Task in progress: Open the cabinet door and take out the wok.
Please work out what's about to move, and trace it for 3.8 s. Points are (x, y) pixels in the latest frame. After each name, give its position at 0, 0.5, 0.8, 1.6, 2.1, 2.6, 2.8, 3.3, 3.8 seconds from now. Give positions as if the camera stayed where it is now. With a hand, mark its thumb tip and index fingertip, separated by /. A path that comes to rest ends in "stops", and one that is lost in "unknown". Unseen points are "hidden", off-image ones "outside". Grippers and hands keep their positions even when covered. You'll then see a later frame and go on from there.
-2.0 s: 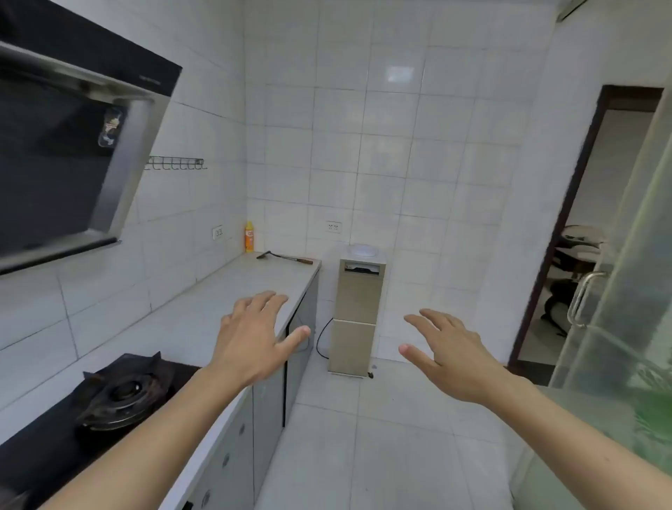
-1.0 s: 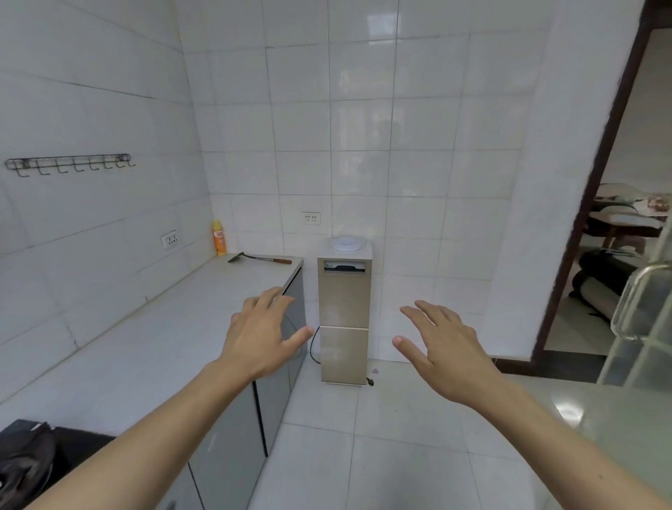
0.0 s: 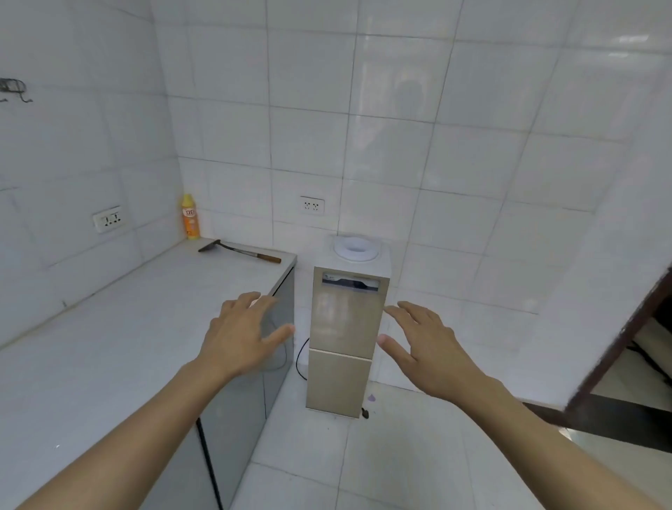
left hand: (293, 324)/(275, 297) (305, 278)/(285, 265) (290, 290)/(269, 280) (235, 285)/(211, 279) (242, 314)/(218, 322) (228, 353)/(203, 368) (219, 362)/(206, 375) (221, 380)/(207, 393) (218, 387)/(197, 399)
right hand: (383, 333)/(385, 303) (376, 268)/(365, 259) (349, 266)/(338, 257) (278, 248)/(256, 251) (261, 288)/(243, 286) (245, 327)/(226, 325) (235, 337)/(216, 337) (222, 355)/(207, 359) (229, 360)/(211, 361)

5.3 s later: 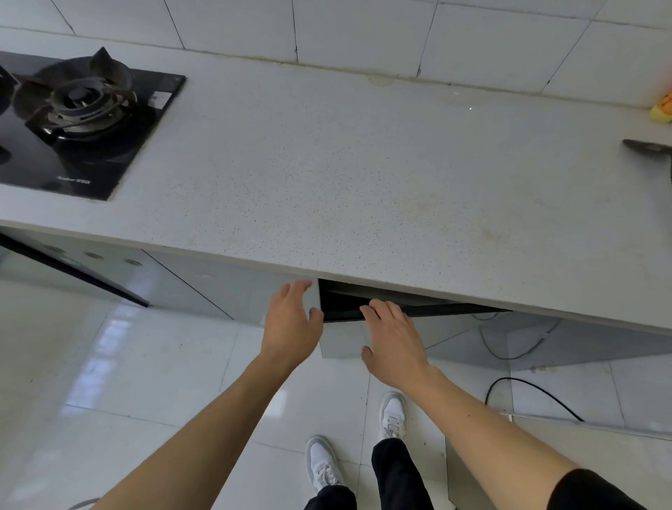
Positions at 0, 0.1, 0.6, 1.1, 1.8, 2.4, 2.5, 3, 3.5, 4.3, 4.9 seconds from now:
grey glass cabinet door, right-hinged: (399, 334) (399, 336) (401, 343) (414, 359) (442, 404) (464, 410) (464, 410) (466, 425) (440, 397) stops
left hand: (312, 307)/(307, 281) (317, 296)/(322, 259) (310, 296)/(333, 264) (341, 316)/(366, 275) (366, 318)/(382, 284) (364, 320)/(382, 283) (365, 323)/(383, 283) (342, 348)/(355, 310) (290, 313)/(293, 280) (299, 288)/(297, 274) (297, 290)/(294, 284)
right hand: (363, 344)/(363, 305) (363, 345)/(363, 306) (358, 353)/(365, 325) (373, 395)/(384, 383) (464, 456)/(494, 410) (496, 455)/(526, 418) (495, 455)/(524, 418) (500, 454)/(514, 416) (445, 349)/(458, 306) (341, 290)/(335, 255) (335, 290)/(332, 260)

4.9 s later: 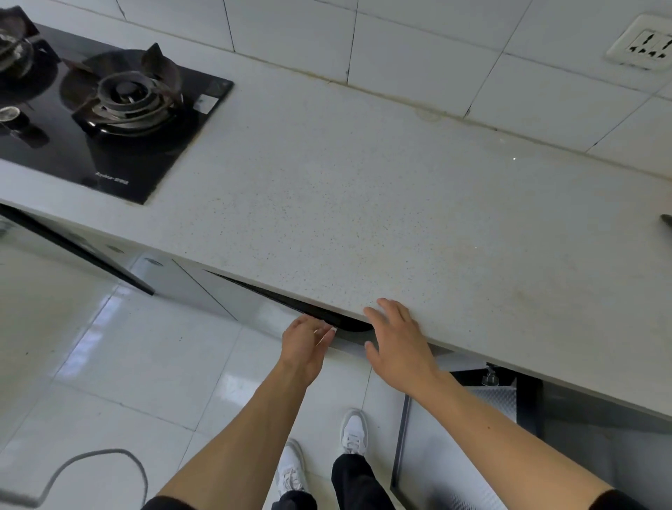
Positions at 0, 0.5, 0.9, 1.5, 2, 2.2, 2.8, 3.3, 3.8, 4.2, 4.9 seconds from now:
grey glass cabinet door, left-hinged: (262, 310) (242, 312) (236, 316) (223, 331) (199, 341) (188, 349) (169, 355) (159, 351) (146, 351) stops
left hand: (326, 328)/(324, 321) (302, 359)/(282, 352) (290, 370)/(252, 336) (246, 411)/(214, 367) (160, 476)/(151, 411) (130, 460)/(123, 409) (101, 441)/(86, 407) (93, 416)/(77, 389) (174, 400)/(154, 364) (228, 462)/(215, 415) (278, 364)/(278, 342)
right hand: (367, 338)/(366, 305) (333, 346)/(329, 307) (317, 345)/(314, 303) (291, 351)/(287, 306) (280, 352)/(282, 303) (281, 351)/(282, 303) (284, 348)/(285, 304) (286, 349)/(289, 304) (327, 395)/(340, 346) (383, 500)/(400, 443) (363, 418)/(376, 393)

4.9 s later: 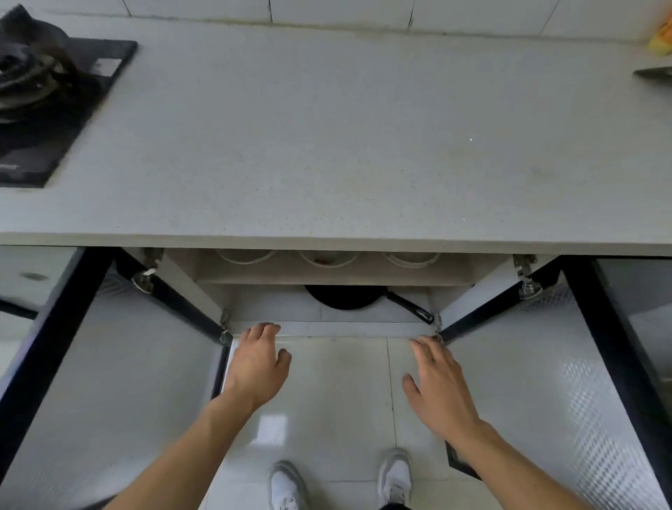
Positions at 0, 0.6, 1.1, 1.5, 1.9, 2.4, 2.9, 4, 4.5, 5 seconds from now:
black wok: (346, 294) (346, 294) (346, 294) (346, 294) (346, 294) (344, 293) (339, 315) (335, 312) (334, 312) (334, 318)
left hand: (283, 346)/(275, 322) (306, 322)/(300, 310) (313, 309)/(307, 296) (314, 305)/(315, 292) (317, 306)/(321, 301) (316, 304)/(317, 303) (312, 328)/(312, 327) (281, 292)/(283, 285) (279, 279)/(278, 274) (275, 290)/(277, 281)
right hand: (407, 375)/(412, 343) (387, 334)/(393, 315) (382, 321)/(387, 305) (382, 315)/(387, 298) (391, 317)/(394, 298) (406, 317)/(394, 299) (405, 338)/(391, 317) (393, 324)/(390, 316) (397, 323)/(390, 313) (402, 327)/(392, 316)

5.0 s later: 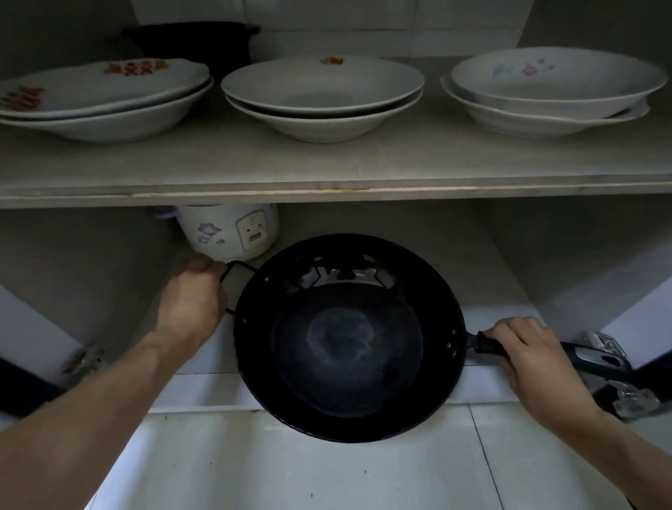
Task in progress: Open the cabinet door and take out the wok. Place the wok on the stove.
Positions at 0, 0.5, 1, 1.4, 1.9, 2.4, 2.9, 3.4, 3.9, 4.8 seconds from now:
black wok: (350, 338) (343, 375) (346, 432) hidden hidden hidden hidden hidden hidden hidden
left hand: (214, 291)/(219, 274) (185, 334)/(192, 318) (130, 373)/(138, 356) outside unknown
right hand: (517, 371)/(489, 342) (534, 399)/(497, 365) (610, 442)/(564, 407) outside unknown

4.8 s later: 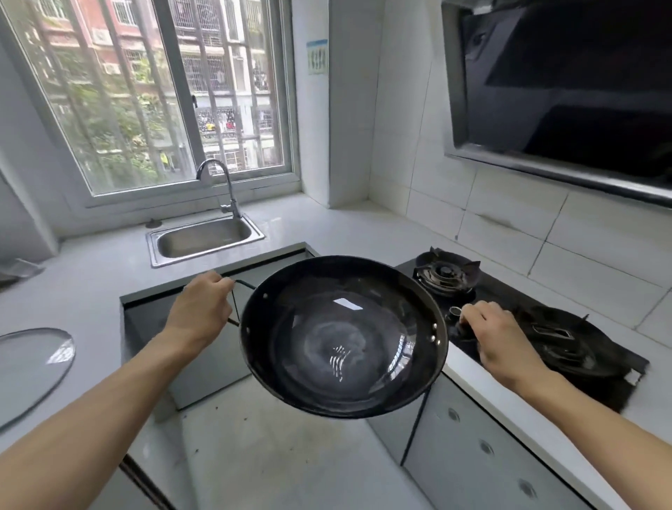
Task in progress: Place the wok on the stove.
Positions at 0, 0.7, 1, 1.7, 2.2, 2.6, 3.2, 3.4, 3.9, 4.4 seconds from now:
black wok: (343, 336) (360, 258) (359, 243) (346, 222) (352, 221) (352, 222) stops
left hand: (218, 304)/(221, 299) (281, 228)/(286, 226) (291, 218)/(295, 216) (302, 202)/(308, 200) (313, 203)/(317, 202) (317, 206)/(321, 205) (320, 210)/(325, 209) (320, 212)/(324, 210) (329, 208)/(327, 206) (367, 206)/(370, 204)
right hand: (496, 344)/(468, 328) (465, 279)/(447, 265) (451, 262)/(435, 248) (414, 246)/(404, 231) (410, 245)/(402, 232) (406, 247)/(400, 235) (406, 251)/(399, 240) (404, 254)/(398, 242) (395, 250)/(397, 242) (391, 218)/(404, 216)

